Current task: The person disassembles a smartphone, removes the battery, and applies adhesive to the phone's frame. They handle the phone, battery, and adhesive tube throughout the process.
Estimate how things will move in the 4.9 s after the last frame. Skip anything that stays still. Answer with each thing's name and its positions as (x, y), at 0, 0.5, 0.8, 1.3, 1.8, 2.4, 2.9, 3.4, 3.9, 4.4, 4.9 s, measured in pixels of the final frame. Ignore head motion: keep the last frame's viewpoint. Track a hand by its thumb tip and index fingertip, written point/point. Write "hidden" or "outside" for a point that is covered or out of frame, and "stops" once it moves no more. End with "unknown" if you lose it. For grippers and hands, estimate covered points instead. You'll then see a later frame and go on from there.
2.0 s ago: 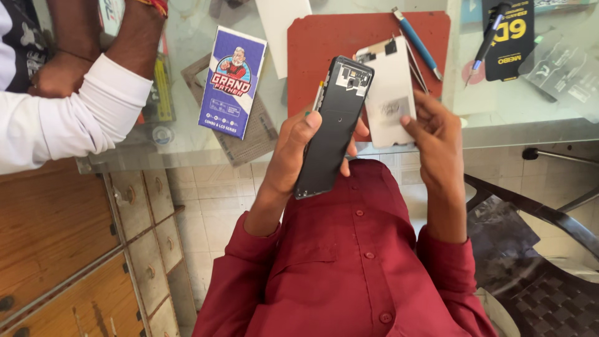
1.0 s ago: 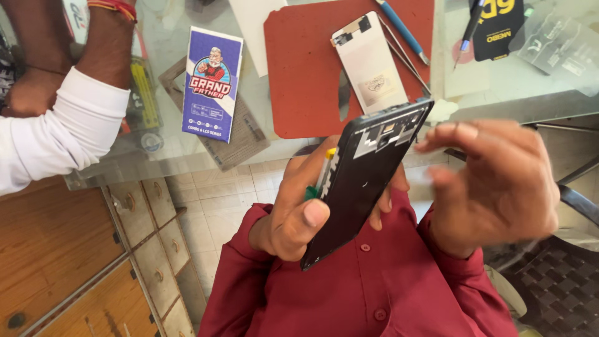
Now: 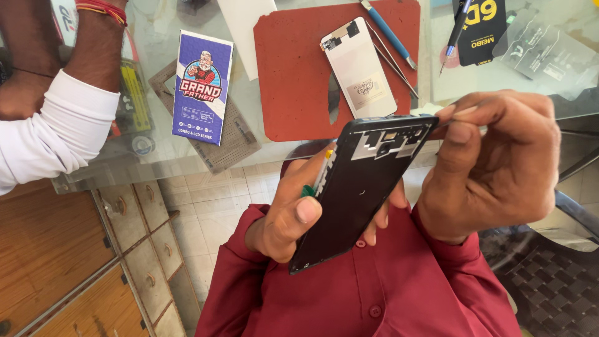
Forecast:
black smartphone frame: (360, 190) (345, 192) (333, 186) (308, 176) (254, 86) (289, 61) (291, 67) (277, 75) stops
white replacement display panel: (358, 69) (358, 69) (358, 69) (358, 69) (358, 69) (358, 69) (358, 69) (358, 69) (363, 64) (355, 54) outside
metal tweezers: (393, 61) (393, 61) (393, 61) (393, 61) (393, 61) (393, 61) (393, 61) (393, 61) (392, 52) (426, 34) (453, 57)
white phone battery: hidden hidden hidden hidden hidden (293, 62) (295, 66) (282, 71) stops
left hand: (300, 199)/(384, 161) (285, 183)/(375, 158) (276, 174)/(372, 158) (260, 160)/(352, 149) (281, 103)/(246, 63) (310, 72)/(273, 39) (312, 78)/(273, 44) (329, 87)/(296, 64) (360, 81)/(311, 40) (334, 60)/(327, 52) outside
right hand: (467, 112)/(475, 108) (503, 102)/(494, 112) (499, 102)/(500, 95) (504, 107)/(498, 107) (452, 111)/(454, 99) (430, 109)/(430, 105) (433, 109)/(436, 108) (430, 102)/(430, 92) (406, 90)/(412, 85) (447, 71)/(451, 71) (447, 79)/(453, 75)

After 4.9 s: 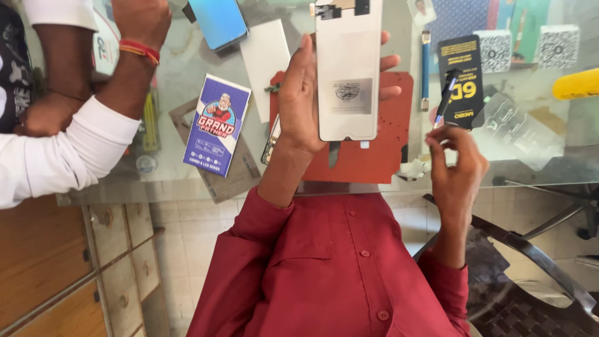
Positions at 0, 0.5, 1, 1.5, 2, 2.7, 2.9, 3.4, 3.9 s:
white replacement display panel: (348, 67) (384, 96) (381, 100) (381, 100) (388, 103) (374, 99) stops
metal tweezers: (437, 126) (523, 183) (509, 169) (505, 162) (496, 161) (516, 161) (497, 174) (488, 174) (488, 158)
left hand: (303, 43)/(363, 25) (380, 89)/(400, 41) (380, 92)/(401, 40) (384, 96)/(395, 52) (390, 106)/(405, 64) (359, 64)/(394, 64) (348, 56)/(390, 52) (350, 57)/(403, 56) (357, 63)/(394, 69)
right hand: (433, 137)/(439, 135) (524, 203)/(537, 189) (498, 185)/(509, 172) (492, 175)/(498, 165) (484, 173)/(497, 162) (498, 176)/(510, 160) (487, 193)/(495, 173) (477, 189)/(487, 174) (479, 166)/(493, 158)

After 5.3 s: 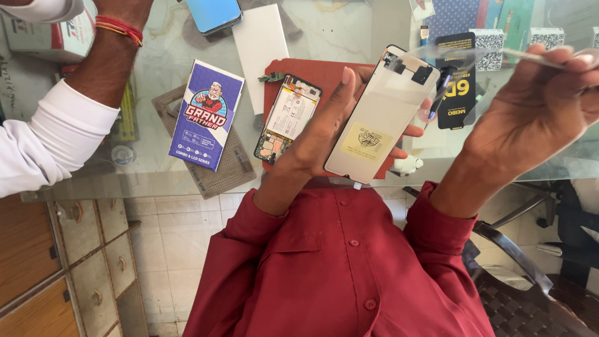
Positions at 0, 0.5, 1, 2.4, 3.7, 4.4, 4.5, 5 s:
white replacement display panel: (382, 114) (379, 120) (379, 114) (316, 102) (309, 107) (346, 118) (354, 120) (375, 120)
metal tweezers: (548, 60) (572, 74) (589, 84) (397, 153) (429, 110) (473, 79) (485, 87) (484, 118)
clear protective film: (459, 61) (507, 76) (543, 88) (514, 130) stops
left hand: (339, 71)/(407, 76) (342, 79)/(408, 90) (362, 93)/(385, 82) (294, 110)/(289, 82) (289, 133)/(284, 107) (337, 141)/(332, 117) (347, 142)/(341, 116) (358, 131)/(346, 102)

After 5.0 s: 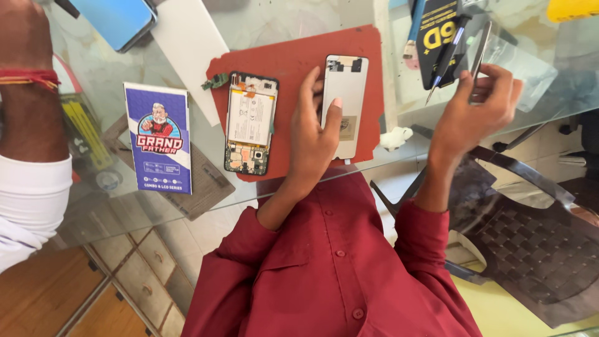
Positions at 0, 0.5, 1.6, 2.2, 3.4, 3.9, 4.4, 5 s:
black smartphone frame: (250, 124) (250, 124) (286, 112) (287, 144) (266, 132) (301, 110) (298, 115) (318, 109)
white replacement display panel: (343, 106) (336, 129) stops
metal tweezers: (480, 56) (444, 59) (431, 80) stops
white phone battery: (250, 117) (250, 117) (284, 116) hidden hidden (304, 95) (302, 102) (269, 103)
left hand: (338, 103)/(318, 71) (323, 110)/(301, 71) (300, 129)/(264, 83) (246, 131)/(305, 91) (232, 112)/(281, 69) (327, 108)/(287, 58) (333, 107)/(277, 71) (257, 99)/(255, 93)
right hand: (470, 73)/(481, 67) (435, 68)/(446, 55) (446, 59)/(451, 55) (442, 58)/(447, 55) (440, 68)/(452, 60) (324, 117)/(319, 85) (344, 109)/(320, 74) (352, 95)/(338, 66)

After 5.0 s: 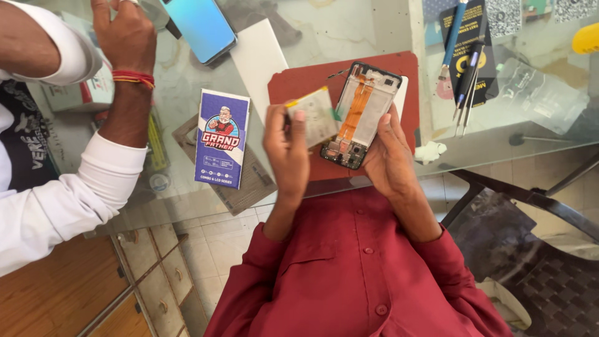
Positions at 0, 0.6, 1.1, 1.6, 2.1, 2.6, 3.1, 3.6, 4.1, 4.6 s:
black smartphone frame: (361, 115) (370, 119) (340, 120) (321, 117) (342, 128) stops
white phone battery: (313, 116) (292, 118) (291, 126) (271, 123) (288, 121) stops
left hand: (301, 113)/(300, 109) (283, 111)/(269, 96) (283, 119)/(272, 100) (267, 123)/(251, 105) (413, 184)/(408, 172) outside outside outside outside outside
right hand: (388, 115)/(376, 91) (376, 120)/(373, 89) (348, 127)/(358, 96) (314, 149)/(332, 121) (504, 190)/(504, 183) (558, 219)/(556, 215) outside outside outside outside

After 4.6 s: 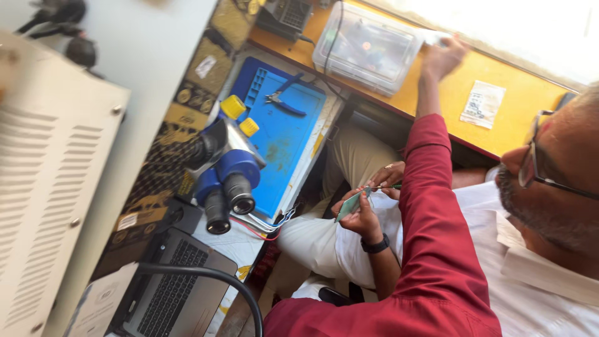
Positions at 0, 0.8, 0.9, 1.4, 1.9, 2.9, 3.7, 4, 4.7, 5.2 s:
adhesive tube with black nozzle: (436, 38) (369, 266) outside outside outside outside outside outside outside outside
left hand: (343, 142)/(312, 156) outside/(235, 328) outside outside outside outside outside outside outside outside
right hand: (448, 6)/outside (335, 245)/(339, 234) outside outside outside outside outside outside outside outside

